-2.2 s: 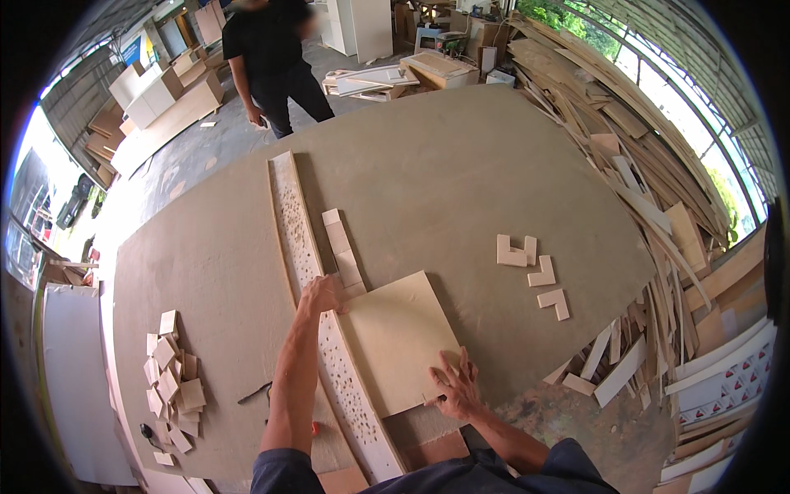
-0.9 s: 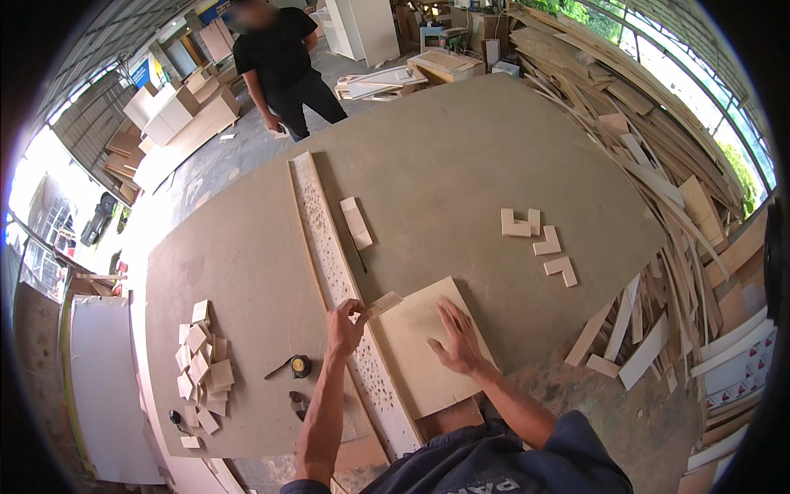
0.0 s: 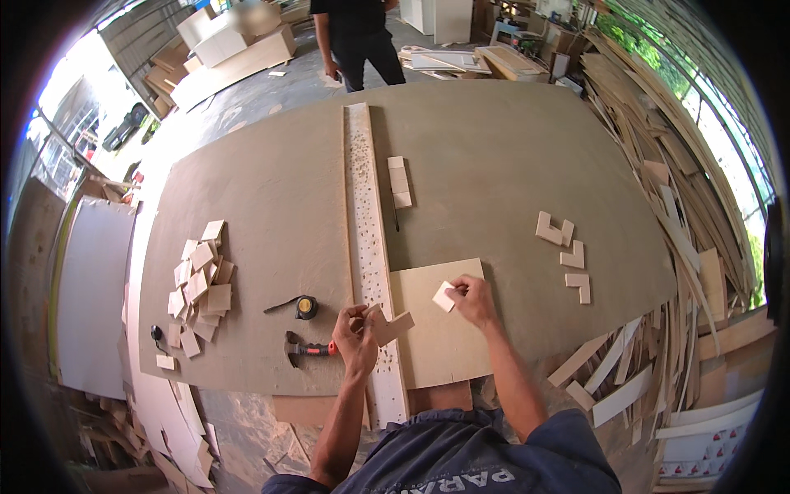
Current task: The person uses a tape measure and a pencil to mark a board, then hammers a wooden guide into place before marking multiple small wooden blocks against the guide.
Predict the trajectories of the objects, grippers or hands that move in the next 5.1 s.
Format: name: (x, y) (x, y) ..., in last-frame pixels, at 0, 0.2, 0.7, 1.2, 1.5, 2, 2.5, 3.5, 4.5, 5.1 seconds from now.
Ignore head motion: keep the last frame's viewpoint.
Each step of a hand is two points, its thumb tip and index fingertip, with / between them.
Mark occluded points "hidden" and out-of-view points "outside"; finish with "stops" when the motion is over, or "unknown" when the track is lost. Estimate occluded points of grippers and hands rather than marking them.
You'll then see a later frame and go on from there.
L-shaped plywood piece: (391, 326) (405, 337) (452, 337) (577, 255) stops
small square wood offcut: (446, 296) (460, 223) (466, 198) stops
small plywood block: hidden hidden hidden (209, 327) (209, 327) (270, 280) (437, 269) (399, 258) stops
left hand: (373, 315)/(367, 309) (382, 324)/(376, 319) (414, 332)/(407, 322) (261, 315)/(250, 318) (242, 305)/(214, 299) (282, 293)/(270, 284) (426, 300)/(412, 284) (393, 285)/(384, 243) stops
right hand: (446, 292)/(452, 289) (469, 245)/(466, 246) (473, 332)/(468, 327) (541, 324)/(534, 323) (532, 329)/(531, 327) (502, 310)/(501, 307) (445, 268)/(448, 256) (408, 267)/(418, 249) (450, 384)/(472, 341) (452, 387)/(464, 353)

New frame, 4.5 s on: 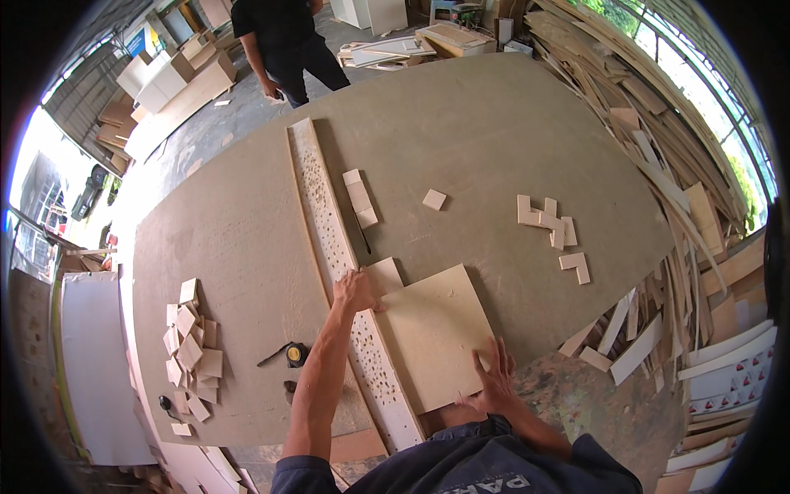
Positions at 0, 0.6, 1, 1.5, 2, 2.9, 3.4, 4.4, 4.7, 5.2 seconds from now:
large square plywood board: (434, 338) (437, 334) (428, 322) (422, 309) (422, 304) (433, 335) stops
small plywood block: (381, 278) (382, 273) (376, 260) (371, 248) (370, 244) (380, 278) (396, 292) (381, 277) (380, 277) (386, 276)
left hand: (382, 311)/(362, 270) (380, 309)/(358, 267) (375, 294)/(354, 257) (367, 281)/(349, 251) (367, 277)/(349, 247) (366, 280)/(359, 271) (408, 318)/(403, 312) (385, 309)/(362, 266) (378, 317)/(361, 264) (379, 314)/(362, 272)
right hand: (459, 396)/(473, 350) (463, 397)/(467, 361) (455, 386)/(460, 349) (449, 372)/(453, 336) (446, 368)/(452, 332) (459, 398)/(467, 367) (401, 294)/(405, 302) (397, 282)/(397, 267) (396, 282)/(396, 268) (406, 299)/(403, 276)

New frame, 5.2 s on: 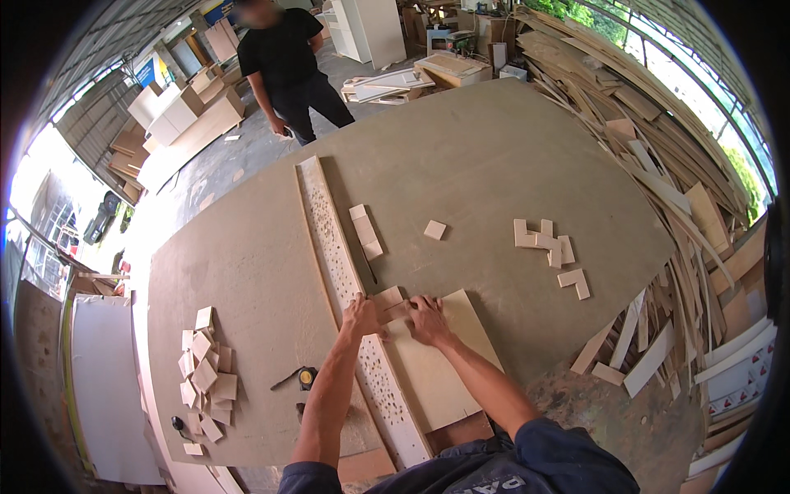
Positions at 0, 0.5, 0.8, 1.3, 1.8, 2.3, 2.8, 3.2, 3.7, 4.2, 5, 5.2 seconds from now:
large square plywood board: (439, 359) (439, 362) (441, 361) (432, 345) (427, 335) (422, 330) (419, 328) (422, 329) (432, 360) stops
small plywood block: (388, 305) (385, 308) (384, 308) (377, 290) (376, 282) (371, 276) (369, 277) (372, 284) (380, 314) (435, 334) (511, 249) (511, 249)
left hand: (383, 342)/(365, 303) (383, 344)/(363, 305) (383, 343)/(362, 301) (375, 326)/(356, 291) (371, 315)/(354, 290) (366, 309)/(351, 286) (366, 308)/(350, 285) (366, 307)/(350, 285) (373, 317)/(364, 307) (403, 337)/(401, 331) (242, 398)/(221, 394) (244, 402)/(219, 392)
right hand: (407, 326)/(404, 305) (469, 421)/(472, 389) (469, 418)/(470, 390) (463, 402)/(461, 375) (458, 393)/(457, 367) (453, 387)/(452, 360) (450, 385)/(451, 357) (450, 385)/(452, 357) (466, 414)/(469, 391) (439, 349)/(440, 325) (520, 330)/(521, 326) (508, 337)/(513, 328)

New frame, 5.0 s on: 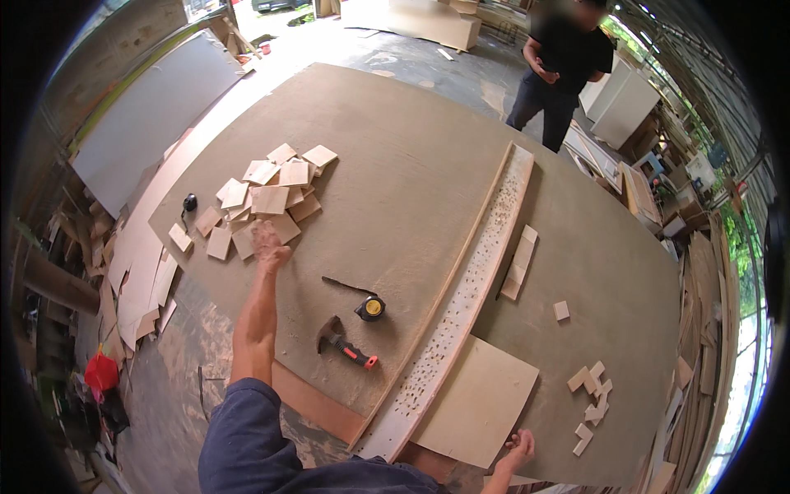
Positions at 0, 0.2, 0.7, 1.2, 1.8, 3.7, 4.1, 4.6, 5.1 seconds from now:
large square plywood board: (479, 401) (479, 401) (479, 401) (479, 401) (479, 401) (476, 389) (480, 377) (483, 367) (484, 364)
small plywood block: (244, 241) (248, 238) (402, 295) (500, 322) (483, 321) (487, 311) (490, 300) (493, 290) (493, 286)
left hand: (281, 246)/(267, 225) (276, 250)/(265, 219) (389, 323)/(388, 284) (459, 339)/(461, 319) (461, 334)/(472, 295) (456, 333)/(467, 292) (460, 320)/(471, 285) (462, 310)/(472, 276) (461, 306)/(471, 273)
right hand: (526, 430)/(526, 427) (517, 427)/(523, 424) (497, 363)/(491, 358) (504, 332)/(508, 330) (485, 331)/(483, 334) (444, 445)/(468, 427) (449, 437)/(474, 418) (454, 426)/(479, 407) (454, 423)/(479, 404)

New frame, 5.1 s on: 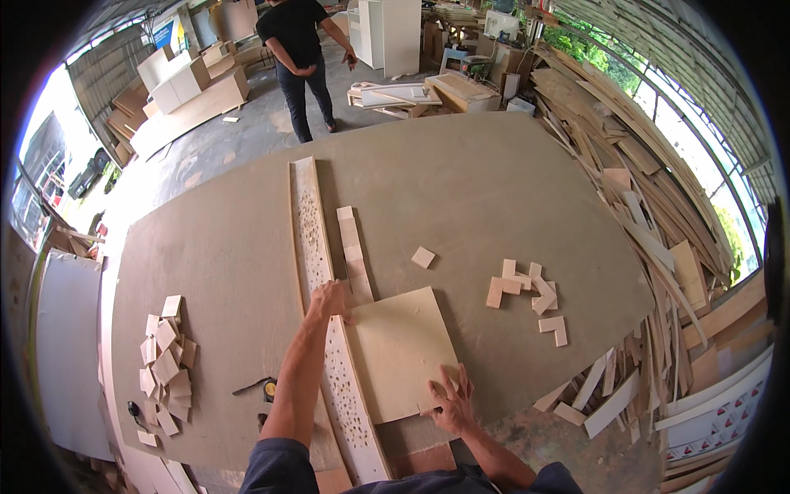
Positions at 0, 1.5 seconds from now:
large square plywood board: (402, 354) (408, 390)
small plywood block: (357, 290) (368, 322)
left hand: (349, 326)/(337, 294) (349, 357)/(343, 349)
right hand: (425, 416)/(429, 386) (381, 322)/(386, 322)

